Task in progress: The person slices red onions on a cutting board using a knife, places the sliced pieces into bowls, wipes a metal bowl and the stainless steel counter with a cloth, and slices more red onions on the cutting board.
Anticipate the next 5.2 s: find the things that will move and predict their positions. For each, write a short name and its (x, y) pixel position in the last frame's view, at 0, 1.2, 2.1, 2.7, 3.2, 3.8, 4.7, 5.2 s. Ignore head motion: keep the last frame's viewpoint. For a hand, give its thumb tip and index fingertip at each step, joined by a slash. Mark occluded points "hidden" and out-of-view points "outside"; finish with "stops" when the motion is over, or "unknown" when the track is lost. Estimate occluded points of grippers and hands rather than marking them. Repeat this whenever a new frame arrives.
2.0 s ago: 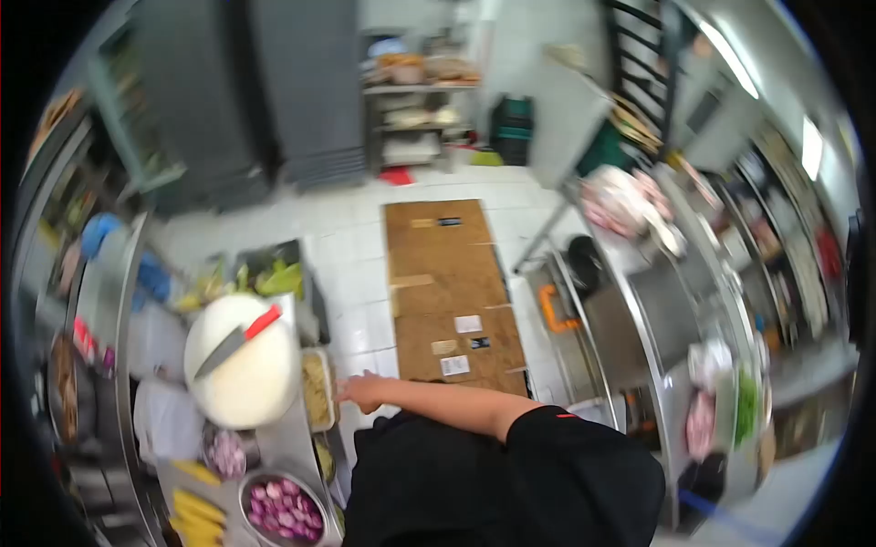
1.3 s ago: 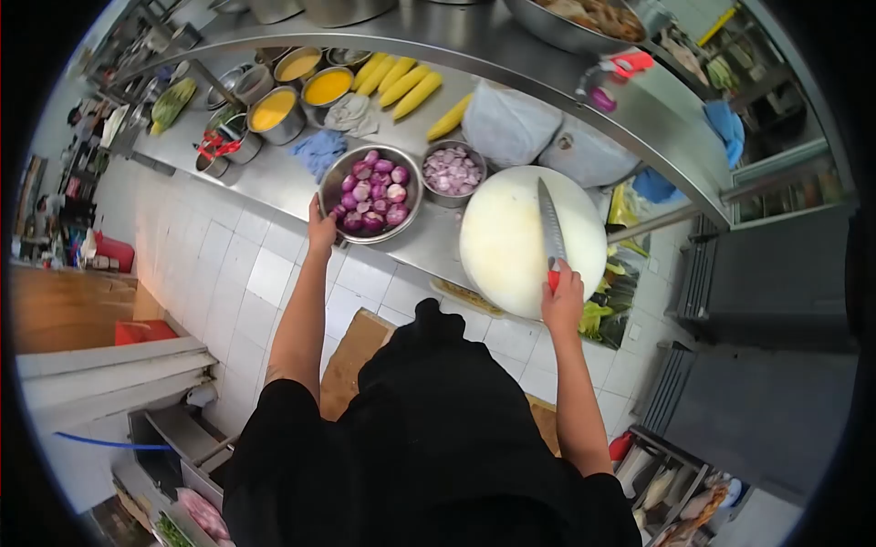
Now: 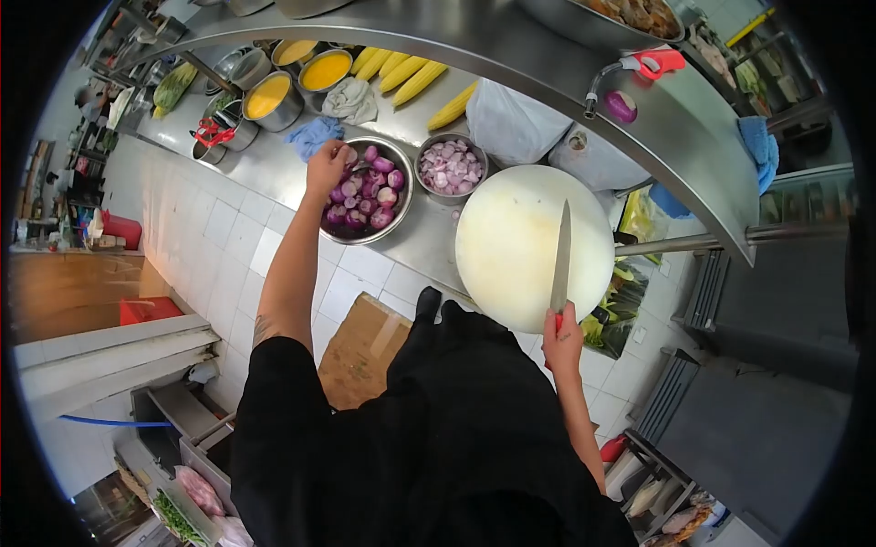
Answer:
red-handled kitchen knife: (561, 267) (534, 272) (513, 279) (521, 268) (520, 273) (519, 275) stops
peeled red onion: (348, 155) (501, 257) (507, 256) (514, 260) (512, 258) stops
left hand: (346, 150)/(345, 143) (490, 270)/(505, 252) (498, 268)/(506, 263) (499, 266)/(513, 265) (498, 267)/(510, 266) (496, 267)/(508, 265) stops
right hand: (550, 312)/(555, 305) (545, 318)/(554, 321) (529, 309)/(538, 308) (545, 319)/(548, 315) (543, 317)/(548, 316) (539, 319)/(546, 318) (535, 322)/(542, 320) (533, 323)/(541, 321)

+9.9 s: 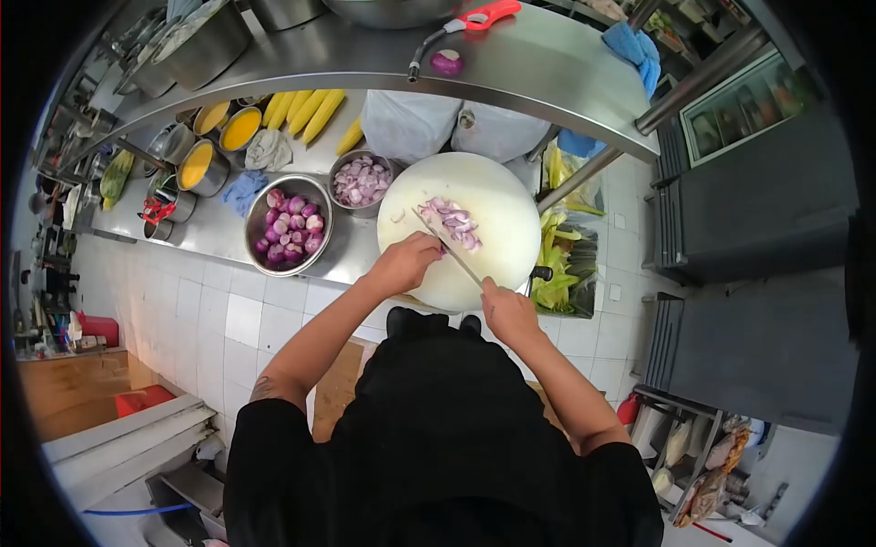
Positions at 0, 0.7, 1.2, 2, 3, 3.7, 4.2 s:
red-handled kitchen knife: (454, 256) (454, 259) (455, 265) (451, 270) (455, 266) (452, 265) (453, 275)

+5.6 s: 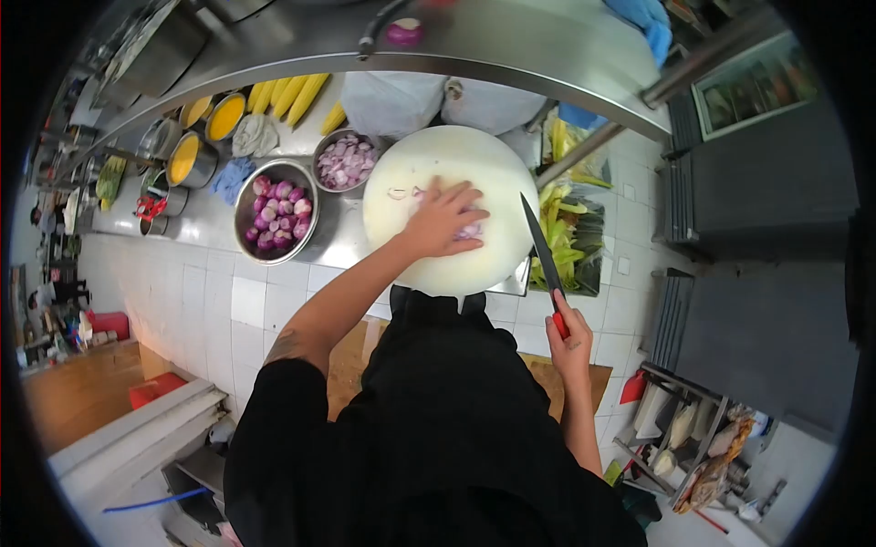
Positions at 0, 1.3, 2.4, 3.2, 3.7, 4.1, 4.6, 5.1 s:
red-handled kitchen knife: (545, 263) (500, 250) (502, 237) (501, 234) (461, 229) (453, 242) (440, 255) (467, 226)
pile of red onion slices: (449, 219) (350, 172) hidden hidden hidden hidden hidden hidden
peeled red onion: hidden hidden hidden (268, 182) (397, 216) (410, 232) stops
left hand: (477, 244)/(481, 214) (368, 172)/(365, 168) (279, 228)/(278, 208) (271, 183)/(271, 172) (396, 227)/(394, 206) (398, 248)/(404, 239) (400, 248)/(409, 242) (410, 240)/(420, 227)
right hand: (551, 321)/(556, 292) (517, 304)/(518, 276) (507, 287)/(512, 276) (509, 287)/(514, 274) (475, 278)/(479, 271) (479, 285)/(489, 284) (474, 293)/(480, 289) (489, 267)/(500, 264)

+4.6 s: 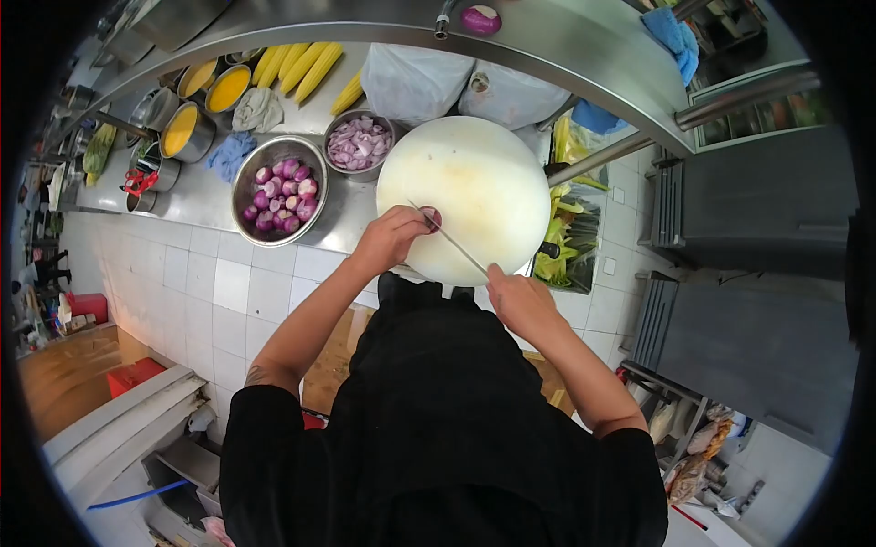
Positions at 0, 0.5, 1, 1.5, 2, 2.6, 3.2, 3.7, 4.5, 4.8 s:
red-handled kitchen knife: (457, 245) (482, 217) (461, 232) (458, 233) (457, 236) (455, 239) (453, 242) (455, 234) (450, 239) (447, 234)
left hand: (415, 235)/(426, 230) (426, 228)/(438, 215) (424, 227)/(440, 222) (425, 226)/(438, 222) (424, 226)/(435, 222) (422, 227)/(432, 224) (418, 229)/(429, 226) (418, 225)/(428, 225) (412, 224)/(420, 229) (411, 223)/(418, 229)
right hand: (490, 285)/(496, 281) (502, 260)/(513, 257) (495, 274)/(497, 270) (486, 274)/(494, 271) (485, 277)/(493, 272) stops

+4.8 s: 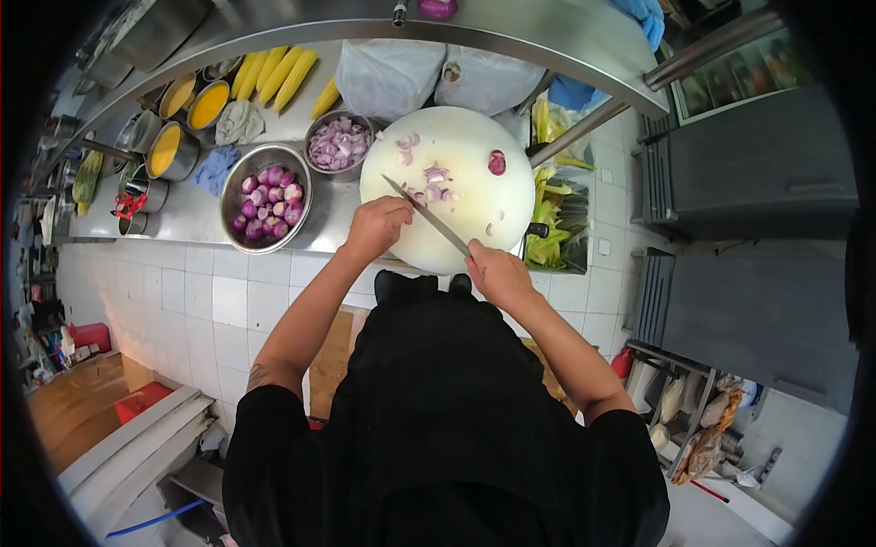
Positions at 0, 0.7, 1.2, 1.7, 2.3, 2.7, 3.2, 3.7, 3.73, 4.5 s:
red-handled kitchen knife: (434, 223) (446, 242) (447, 218) (448, 220) (440, 222) (432, 219) (436, 227) (431, 222) stops
red onion half: (497, 163) (501, 152) (405, 212) (405, 210) (410, 204) (410, 210) (411, 212) stops
left hand: (397, 216)/(404, 220) (496, 170)/(497, 150) (386, 222)/(387, 200) (401, 221)/(398, 203) (404, 224)/(411, 216) (403, 226)/(410, 220) stops

